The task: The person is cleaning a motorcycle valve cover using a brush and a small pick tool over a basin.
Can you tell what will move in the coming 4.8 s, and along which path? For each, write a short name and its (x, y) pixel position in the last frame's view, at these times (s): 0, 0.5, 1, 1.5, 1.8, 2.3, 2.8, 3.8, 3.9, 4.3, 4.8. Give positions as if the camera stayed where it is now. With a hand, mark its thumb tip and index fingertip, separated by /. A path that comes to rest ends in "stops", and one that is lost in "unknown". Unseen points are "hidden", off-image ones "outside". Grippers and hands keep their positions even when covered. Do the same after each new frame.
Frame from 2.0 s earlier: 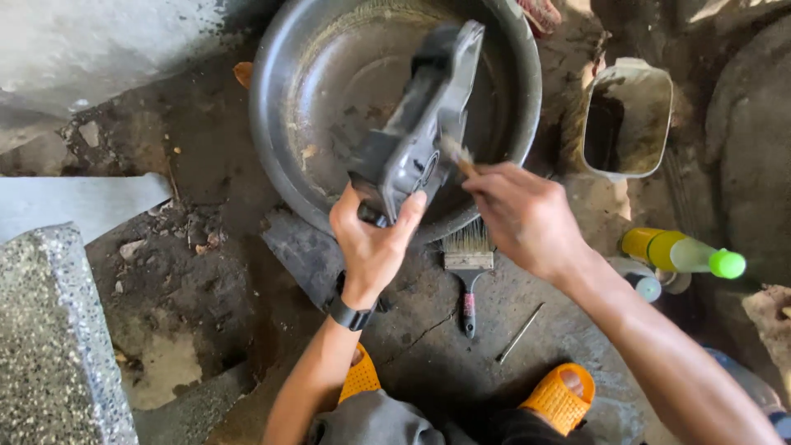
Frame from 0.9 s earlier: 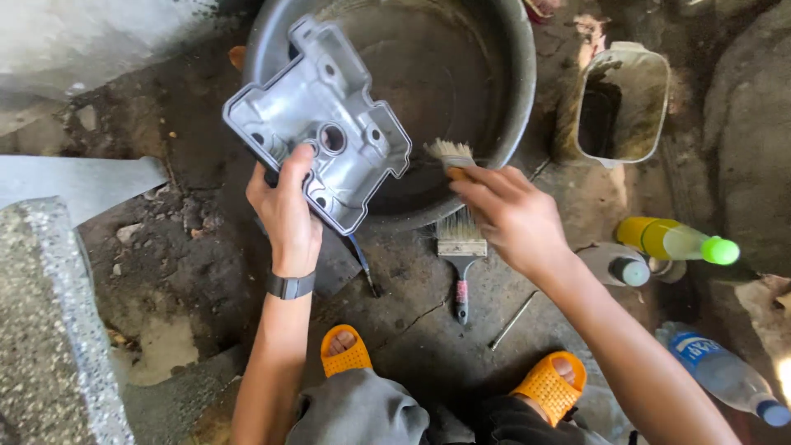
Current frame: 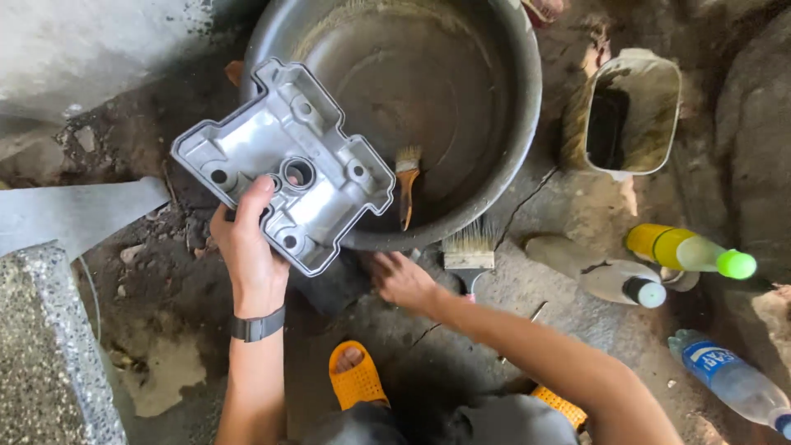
gray metal valve cover: (284, 166) (362, 148) (394, 138) (396, 145) (406, 148) (411, 138) (413, 123) (408, 129) stops
blue-handled toothbrush: (506, 216) (670, 133) (563, 162) (468, 187) (467, 206) (479, 166) (480, 151) (468, 178) (480, 152) (473, 170) (480, 150)
left hand: (261, 182)/(259, 170) (354, 167)/(347, 157) (395, 164)/(380, 150) (402, 169)/(392, 156) (412, 172)/(404, 159) (420, 165)/(408, 150) (423, 152)/(408, 137) (415, 159)/(398, 150) stops
right hand: (392, 290)/(373, 280) (673, 148)/(680, 146) (630, 188)/(596, 152) (516, 220)/(482, 190) (526, 218)/(486, 185) (531, 197)/(492, 168) (523, 198)/(489, 161) (522, 198)/(484, 160) (519, 195)/(486, 157) (520, 195)/(484, 158) (515, 192)/(484, 149)

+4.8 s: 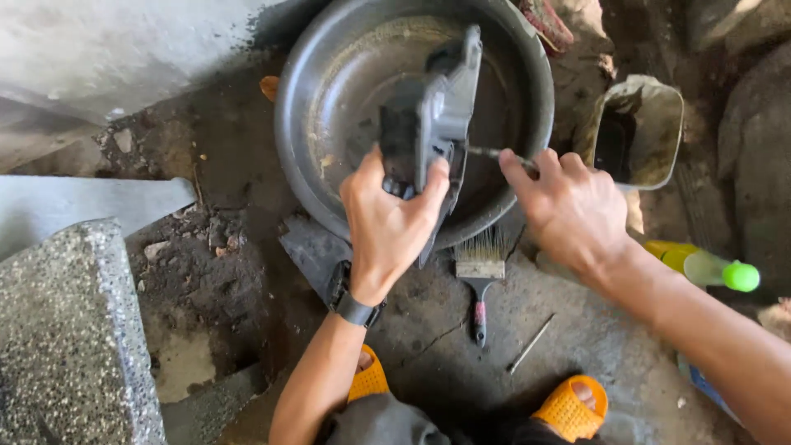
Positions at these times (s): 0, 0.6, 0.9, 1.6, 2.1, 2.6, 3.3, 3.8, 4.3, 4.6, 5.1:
gray metal valve cover: (435, 133) (430, 144) (421, 143) (407, 158) (408, 151) (359, 148) (372, 168) (391, 164) (433, 134) (432, 128) (424, 137)
blue-handled toothbrush: (501, 155) (488, 179) (490, 176) (484, 193) (485, 190) (546, 191) (519, 215) (529, 218) (451, 247) (474, 217) (470, 233)
left hand: (438, 162)/(422, 155) (431, 179)/(414, 170) (414, 213)/(391, 192) (404, 214)/(380, 190) (408, 215)/(389, 198) (351, 190)/(323, 165) (346, 208)/(339, 193) (369, 225)/(341, 197) (424, 201)/(408, 183) (430, 195)/(409, 180) (421, 199)/(402, 186)
right hand: (528, 202)/(500, 161) (530, 215)/(499, 170) (519, 224)/(495, 178) (514, 240)/(491, 196) (507, 234)/(489, 198) (564, 226)/(547, 204) (544, 250)/(539, 217) (549, 256)/(550, 224) (493, 266)/(463, 241) (508, 260)/(477, 231) (499, 262)/(472, 233)

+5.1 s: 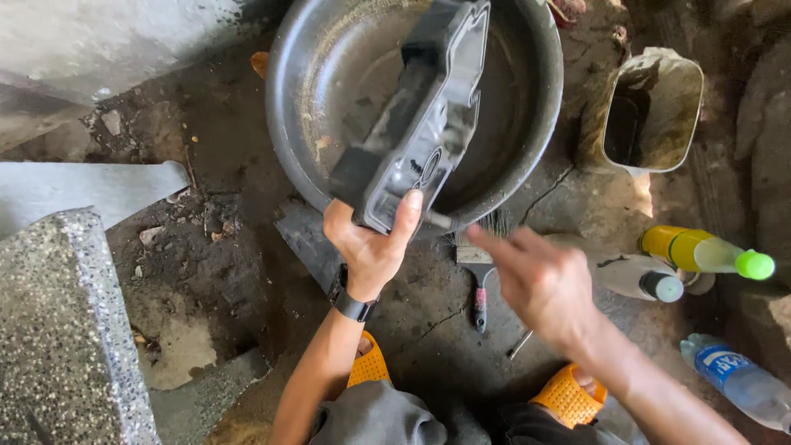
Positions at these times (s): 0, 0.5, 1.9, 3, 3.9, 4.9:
gray metal valve cover: (418, 124) (419, 147) (426, 200) (328, 152) (408, 154) (414, 151)
wooden-handled paintbrush: hidden hidden hidden (445, 164) (628, 173) (517, 169)
blue-handled toothbrush: (467, 230) (497, 207) (526, 59) (422, 299) stops
left hand: (414, 193)/(394, 179) (407, 203)/(393, 183) (399, 236)/(398, 212) (320, 205)/(319, 180) (400, 209)/(398, 193) (417, 212)/(409, 209)
right hand: (499, 257)/(471, 227) (512, 239)/(493, 215) (497, 146)/(504, 133) (459, 169)/(454, 152) (542, 204)/(531, 172) (491, 167)/(479, 152)

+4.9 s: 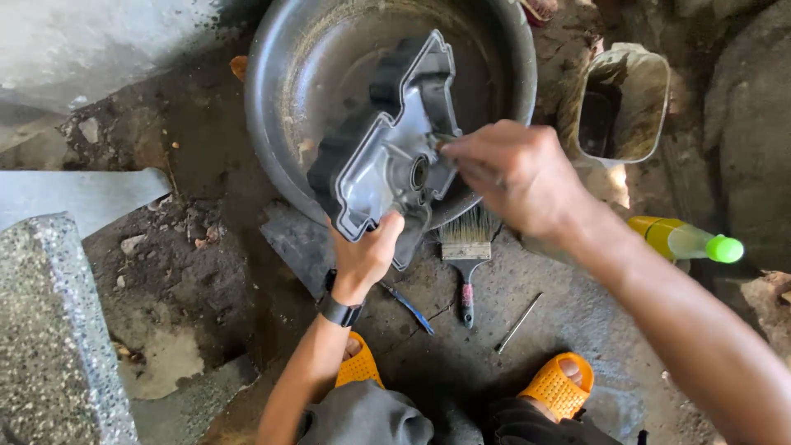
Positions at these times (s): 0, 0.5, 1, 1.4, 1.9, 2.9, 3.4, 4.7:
gray metal valve cover: (389, 151) (374, 159) (357, 169) (353, 177) (366, 151) (405, 122) (415, 120) (413, 162)
wooden-handled paintbrush: (472, 163) (458, 184) (478, 193) (483, 173) (502, 178) (481, 170) (488, 167) (510, 192)
left hand: (394, 212)/(387, 209) (370, 223)/(373, 226) (350, 238)/(350, 233) (339, 236)/(346, 234) (369, 182)/(352, 152) (422, 144)/(417, 142) (439, 149)/(429, 157) (412, 223)/(413, 199)
right hand: (463, 165)/(450, 150) (446, 196)/(438, 175) (463, 209)/(454, 189) (464, 186)/(460, 165) (489, 188)/(481, 161) (483, 190)/(467, 173) (495, 176)/(478, 164) (510, 202)/(486, 179)

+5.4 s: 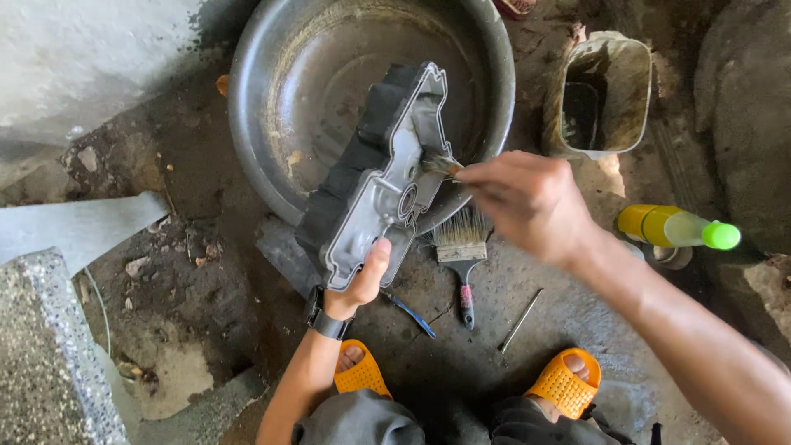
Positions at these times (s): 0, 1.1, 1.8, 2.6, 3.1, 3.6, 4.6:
gray metal valve cover: (378, 177) (380, 159) (391, 182) (390, 182) (376, 183) (396, 185) (406, 194)
wooden-handled paintbrush: (475, 183) (454, 188) (459, 149) (439, 170) (459, 194) (459, 233) (493, 164)
left hand: (388, 242)/(388, 237) (390, 222)/(356, 190) (393, 227)/(369, 195) (393, 227)/(360, 211) (375, 233)/(372, 221) (393, 240)/(368, 207) (394, 243)/(391, 222)
right hand: (474, 193)/(461, 177) (455, 197)/(441, 177) (463, 174)/(449, 147) (438, 185)/(425, 167) (448, 199)/(442, 179) (430, 237)/(430, 217) (476, 175)/(476, 157)

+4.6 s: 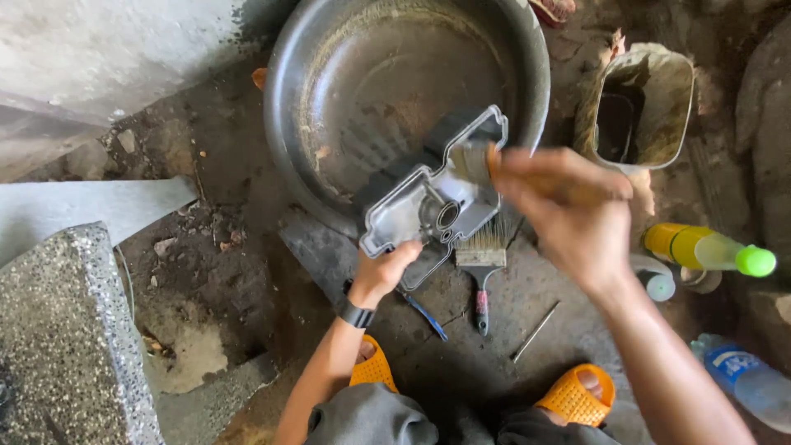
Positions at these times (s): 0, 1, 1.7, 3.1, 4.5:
gray metal valve cover: (433, 198) (449, 203) (433, 186) (402, 166) (414, 183)
wooden-handled paintbrush: (525, 173) (510, 221) (587, 213) (540, 248) (452, 282)
left hand: (417, 244)/(415, 224) (413, 253)/(421, 237) (419, 249)/(413, 227) (392, 238)/(387, 222) (402, 237)/(402, 243)
right hand: (508, 183)/(508, 165) (502, 222)/(489, 205) (556, 218)/(574, 195) (531, 233)/(527, 244) (704, 142)/(704, 138)

